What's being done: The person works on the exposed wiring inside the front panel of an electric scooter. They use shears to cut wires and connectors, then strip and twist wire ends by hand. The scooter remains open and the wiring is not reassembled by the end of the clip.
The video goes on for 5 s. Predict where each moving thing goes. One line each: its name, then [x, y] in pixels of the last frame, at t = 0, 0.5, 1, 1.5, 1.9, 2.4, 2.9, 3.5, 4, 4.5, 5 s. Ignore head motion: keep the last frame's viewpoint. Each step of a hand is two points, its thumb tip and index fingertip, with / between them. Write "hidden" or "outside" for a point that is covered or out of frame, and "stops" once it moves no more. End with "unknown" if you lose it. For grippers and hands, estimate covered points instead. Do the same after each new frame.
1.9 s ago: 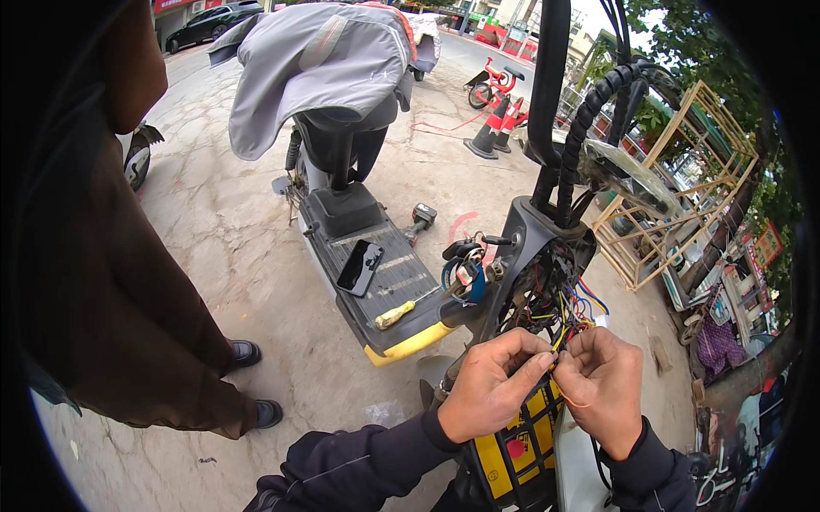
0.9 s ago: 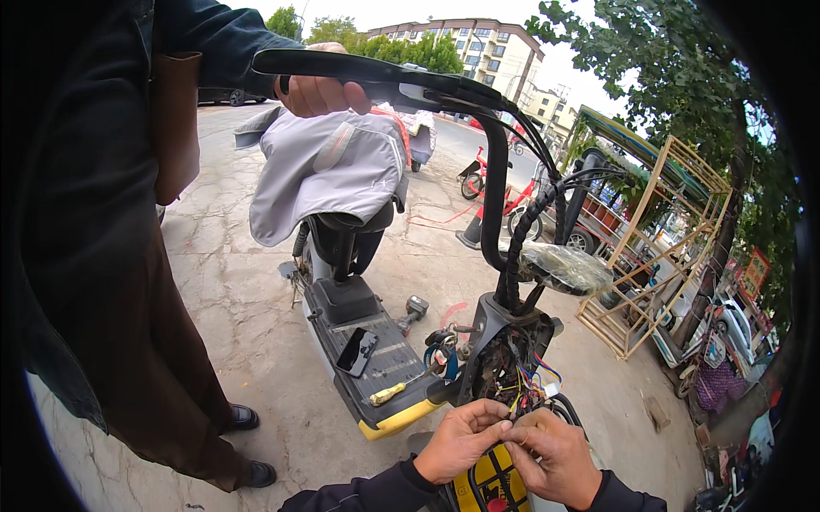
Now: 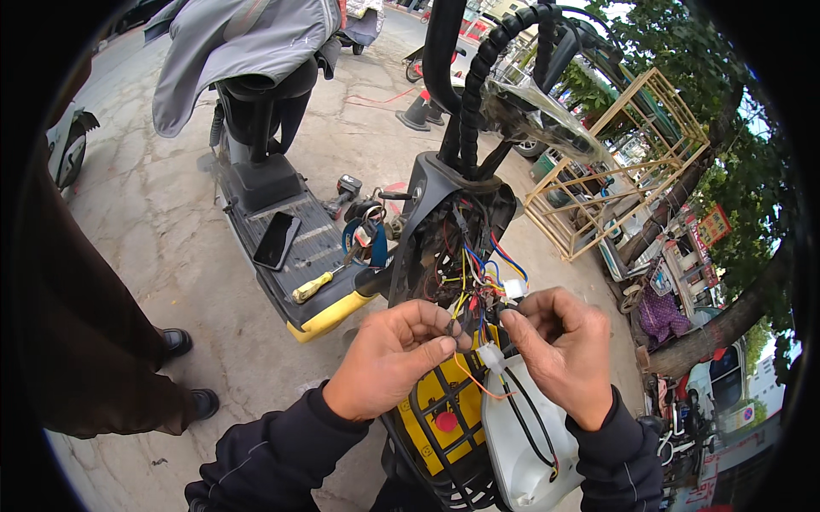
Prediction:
multicolored wiring harness with connectors: [478, 301] [480, 292] [486, 290] [470, 299] [501, 315] [461, 330] [470, 322] [491, 314] [484, 320] [464, 319] [466, 321]
left hand: [454, 344]/[456, 330] [461, 347]/[460, 333] [453, 340]/[452, 335] [433, 343]/[435, 335] [491, 353]/[482, 357] [439, 348]/[453, 359] [419, 339]/[426, 353] [471, 342]/[466, 354] [450, 335]/[445, 351] [479, 355]/[469, 346] [466, 360]/[462, 353]
right hand: [509, 313]/[522, 318] [501, 298]/[527, 270] [524, 291]/[518, 274] [506, 296]/[503, 279] [517, 277]/[514, 271] [510, 304]/[490, 304] [519, 294]/[503, 298] [544, 300]/[521, 290] [535, 350]/[536, 333] [512, 352]/[491, 327] [529, 337]/[506, 323]

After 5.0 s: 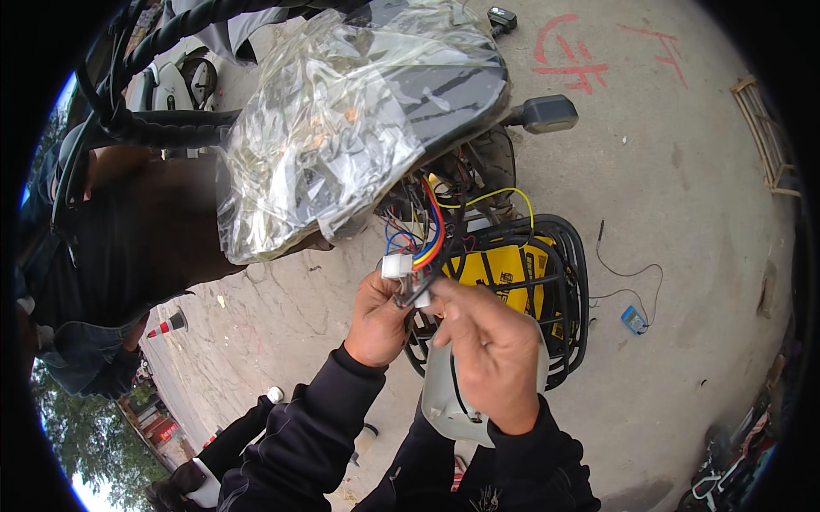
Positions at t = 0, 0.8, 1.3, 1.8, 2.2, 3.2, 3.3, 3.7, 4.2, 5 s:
multicolored wiring harness with connectors: [413, 262] [434, 266] [451, 253] [452, 247] [445, 243] [467, 214] [463, 219] [446, 209] [449, 215] [436, 232]
left hand: [419, 289]/[428, 279] [414, 277]/[429, 275] [413, 263]/[424, 271] [411, 266]/[422, 262] [417, 275]/[420, 262] [449, 249]/[450, 241] [455, 247]/[455, 239] [427, 226]/[428, 225] [431, 243]/[430, 245] [416, 251]/[442, 243]
right hand: [445, 311]/[432, 285] [455, 248]/[451, 241] [472, 235]/[473, 228] [472, 224]/[473, 220] [471, 232]/[461, 222] [460, 184]/[479, 187] [436, 185]/[460, 185] [467, 185]/[483, 193] [469, 197]/[476, 185] [461, 243]/[451, 224]

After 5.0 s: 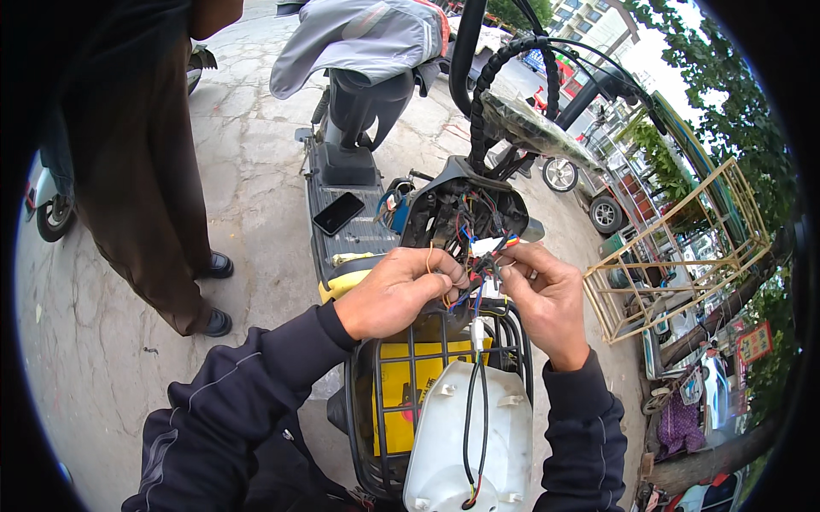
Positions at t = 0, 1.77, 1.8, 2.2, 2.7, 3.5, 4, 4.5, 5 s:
multicolored wiring harness with connectors: [477, 264] [487, 255] [487, 255] [495, 253] [494, 258] [493, 255] [491, 259] [495, 258] [502, 256]
left hand: [444, 283]/[462, 285] [445, 298]/[456, 300] [443, 297]/[455, 299] [445, 306]/[451, 306] [449, 322]/[455, 321] [493, 283]/[476, 298] [458, 236]/[466, 265] [472, 232]/[484, 255] [483, 275]/[486, 256]
right hand: [503, 270]/[497, 256] [520, 241]/[524, 255] [521, 240]/[525, 257] [535, 226]/[529, 239] [533, 243]/[527, 240] [510, 270]/[515, 272] [534, 246]/[527, 249] [538, 242]/[545, 233] [528, 238]/[528, 225]

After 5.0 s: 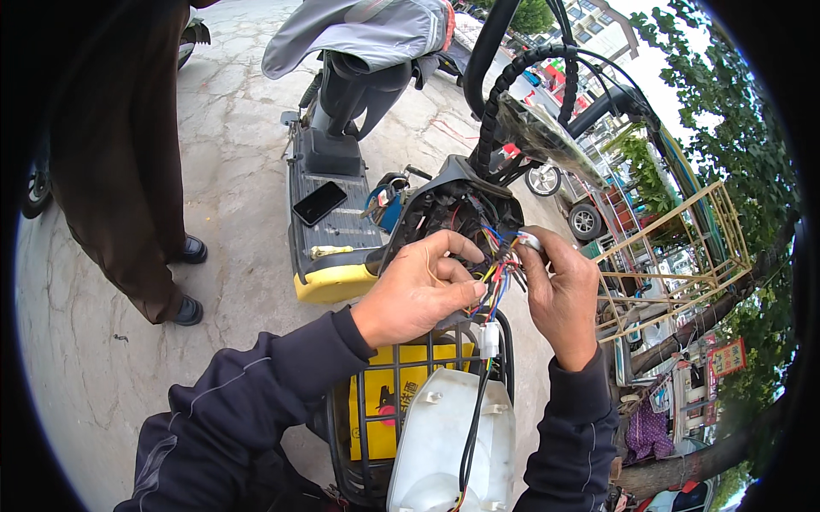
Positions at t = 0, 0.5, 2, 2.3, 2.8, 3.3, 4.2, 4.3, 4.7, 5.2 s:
multicolored wiring harness with connectors: [497, 265] [493, 270] [489, 281] [480, 272] [490, 236] [463, 260] [467, 271] stops
white plastic scooter front cover: [455, 443] [455, 443] [455, 443] [455, 443] [481, 415] [465, 434] [458, 433] stops
left hand: [478, 284]/[480, 263] [482, 291]/[491, 282] [479, 298]/[484, 278] [471, 275]/[471, 273] [477, 238]/[472, 234] [444, 251]/[452, 252] [446, 291]/[455, 254] [448, 310]/[457, 258] [443, 316]/[448, 256] [438, 301]/[439, 282]
right hand: [525, 248]/[525, 235] [528, 266]/[532, 248] [493, 327]/[487, 309] [518, 312]/[512, 308] [525, 273]/[520, 261] [509, 312]/[495, 295] [479, 300]/[469, 290] [481, 300]/[471, 290] [485, 293]/[477, 282] [494, 321]/[503, 313]

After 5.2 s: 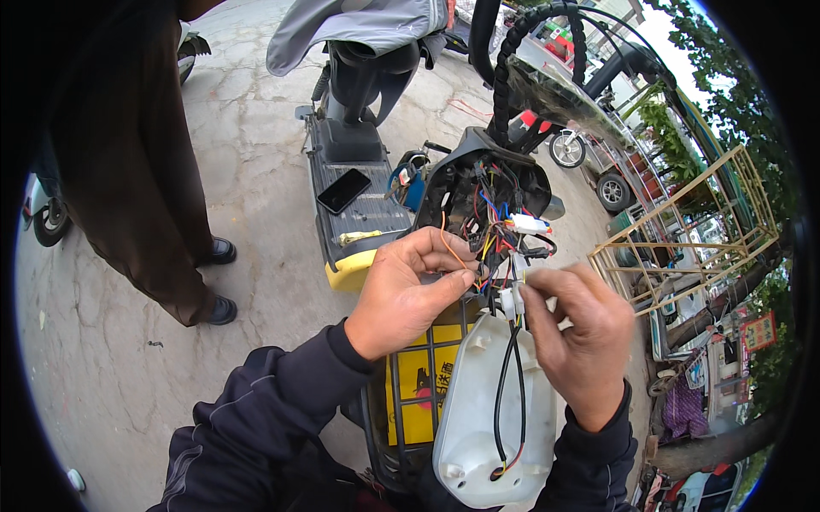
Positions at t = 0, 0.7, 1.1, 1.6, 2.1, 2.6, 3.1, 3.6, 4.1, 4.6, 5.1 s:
multicolored wiring harness with connectors: [498, 246] [491, 250] [492, 251] [489, 253] [487, 252] [486, 250] [485, 253] [480, 255] [480, 247] stops
left hand: [468, 276]/[468, 257] [477, 277]/[467, 261] [485, 274]/[483, 261] [478, 263]/[483, 267] [469, 253]/[477, 258] [474, 270]/[476, 274] [484, 291]/[478, 289] [477, 289]/[468, 287] [473, 283]/[467, 284] [459, 268]/[465, 272] [460, 266]/[468, 272]
right hand: [527, 293]/[536, 284] [502, 263]/[497, 248] [503, 261]/[503, 249] [504, 261]/[502, 252] [504, 258]/[501, 250] [503, 261]/[499, 249] [500, 272]/[494, 258] [495, 281]/[488, 269] [496, 274]/[490, 256] [491, 268]/[485, 251] [492, 265]/[490, 251]

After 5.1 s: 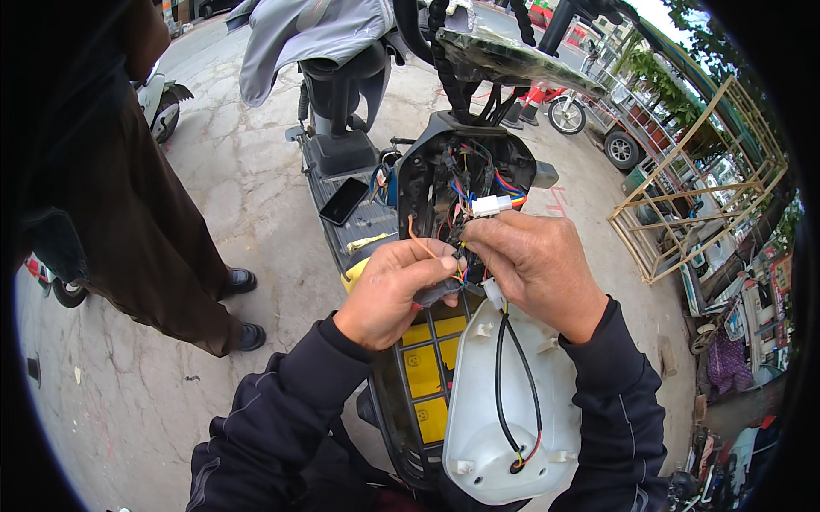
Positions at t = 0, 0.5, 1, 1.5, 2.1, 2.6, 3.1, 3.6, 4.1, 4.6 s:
multicolored wiring harness with connectors: [461, 230] [464, 233] [465, 231] [471, 233] [480, 228] [487, 232] stops
left hand: [448, 256]/[459, 260] [460, 269]/[461, 270] [457, 259]/[463, 262] [447, 250]/[453, 253] [460, 247]/[453, 242] [480, 254]/[474, 252] [474, 248]/[476, 249] [469, 249]/[481, 248] [476, 253]/[486, 248] [476, 255]/[484, 255]
right hand: [481, 248]/[475, 234] [484, 249]/[478, 236] [489, 259]/[478, 240] [500, 259]/[496, 221] [520, 246]/[512, 206] [497, 257]/[496, 256] [506, 245]/[503, 268] [499, 244]/[493, 259] [494, 273]/[500, 267] [506, 262]/[508, 269]

